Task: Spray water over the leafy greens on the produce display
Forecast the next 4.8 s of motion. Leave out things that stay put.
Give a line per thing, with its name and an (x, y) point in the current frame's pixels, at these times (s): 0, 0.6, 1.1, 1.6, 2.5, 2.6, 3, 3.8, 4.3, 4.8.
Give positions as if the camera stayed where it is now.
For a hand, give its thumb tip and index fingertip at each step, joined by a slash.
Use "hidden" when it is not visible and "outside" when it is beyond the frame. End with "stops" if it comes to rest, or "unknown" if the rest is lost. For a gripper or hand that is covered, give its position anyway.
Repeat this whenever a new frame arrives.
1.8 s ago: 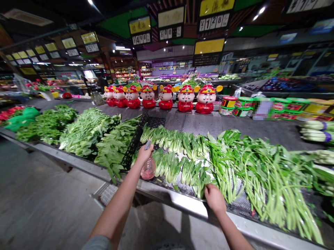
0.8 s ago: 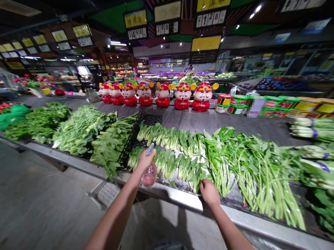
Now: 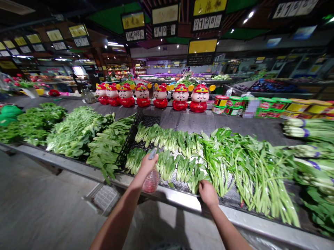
clear pink spray bottle: (151, 176) (157, 176) (158, 177) (164, 176) (177, 183) (178, 183) (187, 182) (195, 187) (198, 193) (205, 192)
left hand: (158, 155)/(157, 160) (164, 155)/(164, 158) (164, 155)/(163, 160) (170, 155)/(169, 159) (180, 157)/(179, 163) (180, 157)/(180, 163) (189, 158)/(186, 163) (198, 162)/(196, 168) (201, 165)/(200, 171) (208, 165)/(205, 171)
right hand: (201, 183)/(200, 186) (202, 184)/(200, 186) (202, 183)/(200, 187) (202, 184)/(199, 182) (229, 188)/(224, 184) (229, 188)/(224, 184) (231, 190)/(225, 185) (232, 191)/(226, 188) stops

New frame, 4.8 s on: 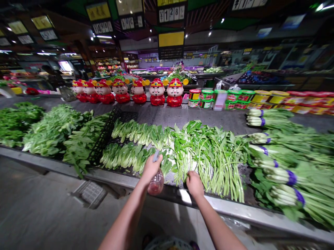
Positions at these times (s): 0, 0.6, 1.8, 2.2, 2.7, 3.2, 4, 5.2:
clear pink spray bottle: (156, 178) (160, 181) (175, 181) (183, 178) (187, 186) (194, 186) (203, 185) (211, 189)
left hand: (162, 155)/(160, 161) (166, 156)/(166, 163) (180, 154)/(180, 162) (187, 154)/(185, 160) (191, 158)/(189, 163) (198, 159)/(195, 165) (209, 160)/(204, 166) (218, 163)/(213, 169)
right hand: (190, 177)/(187, 175) (190, 177)/(186, 176) (219, 179)/(215, 173) (222, 183)/(217, 177) (222, 183)/(217, 179) (223, 184)/(217, 180) (224, 184)/(218, 181) (224, 182)/(219, 175)

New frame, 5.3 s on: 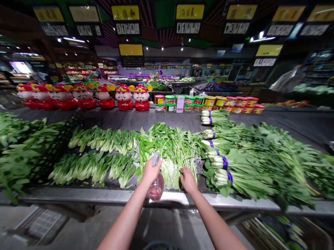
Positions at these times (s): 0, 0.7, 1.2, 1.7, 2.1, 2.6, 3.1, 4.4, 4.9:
clear pink spray bottle: (156, 183) (157, 184) (163, 181) (163, 184) (166, 180) (170, 181) (175, 179) hidden hidden
left hand: (163, 158)/(161, 165) (166, 158)/(165, 166) (170, 157)/(169, 164) (172, 159)/(171, 166) (176, 155)/(173, 162) (179, 156)/(177, 163) (186, 156)/(183, 163) unknown
right hand: (184, 175)/(180, 170) (197, 178)/(196, 176) stops

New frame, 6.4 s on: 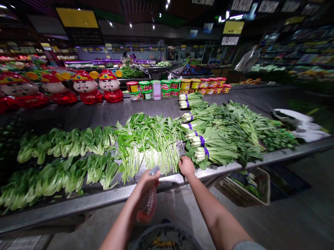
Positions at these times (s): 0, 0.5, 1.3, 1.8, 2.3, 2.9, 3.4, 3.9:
clear pink spray bottle: (148, 201) (145, 197) (132, 205) (128, 214) (126, 211) (118, 219) (112, 222) (104, 218)
left hand: (163, 171)/(159, 178) (156, 170)/(154, 175) (143, 175)/(143, 180) (139, 178)/(138, 188) (136, 179)/(137, 183) (128, 183)/(129, 189) (122, 183)/(122, 191) (113, 184)/(116, 184)
right hand: (181, 161)/(181, 161) (181, 160)/(180, 159) (179, 160)/(177, 158) (156, 166)/(156, 168) stops

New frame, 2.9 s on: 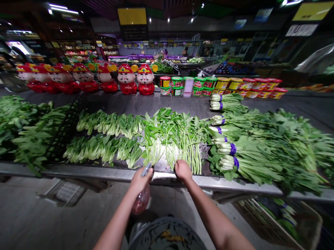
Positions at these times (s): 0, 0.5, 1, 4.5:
clear pink spray bottle: (141, 195) (136, 195) (131, 190) hidden
left hand: (153, 168)/(152, 174) (147, 167)/(146, 174) (140, 165)/(142, 166) unknown
right hand: (177, 163)/(177, 165) (177, 163)/(177, 166) (177, 163)/(176, 165) (151, 161)/(154, 169)

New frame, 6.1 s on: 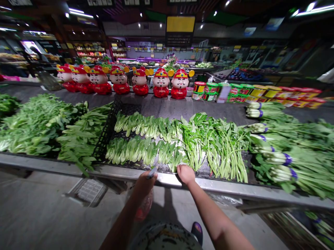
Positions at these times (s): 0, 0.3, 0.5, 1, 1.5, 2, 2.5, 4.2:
clear pink spray bottle: (145, 201) (143, 188) (141, 185) (137, 186) (143, 182) (144, 178) (135, 180) hidden
left hand: (155, 174)/(153, 182) (151, 166)/(152, 166) (149, 161)/(150, 162) (146, 161)/(147, 164) (152, 156)/(153, 162) (152, 154)/(152, 160) (143, 155)/(144, 158) unknown

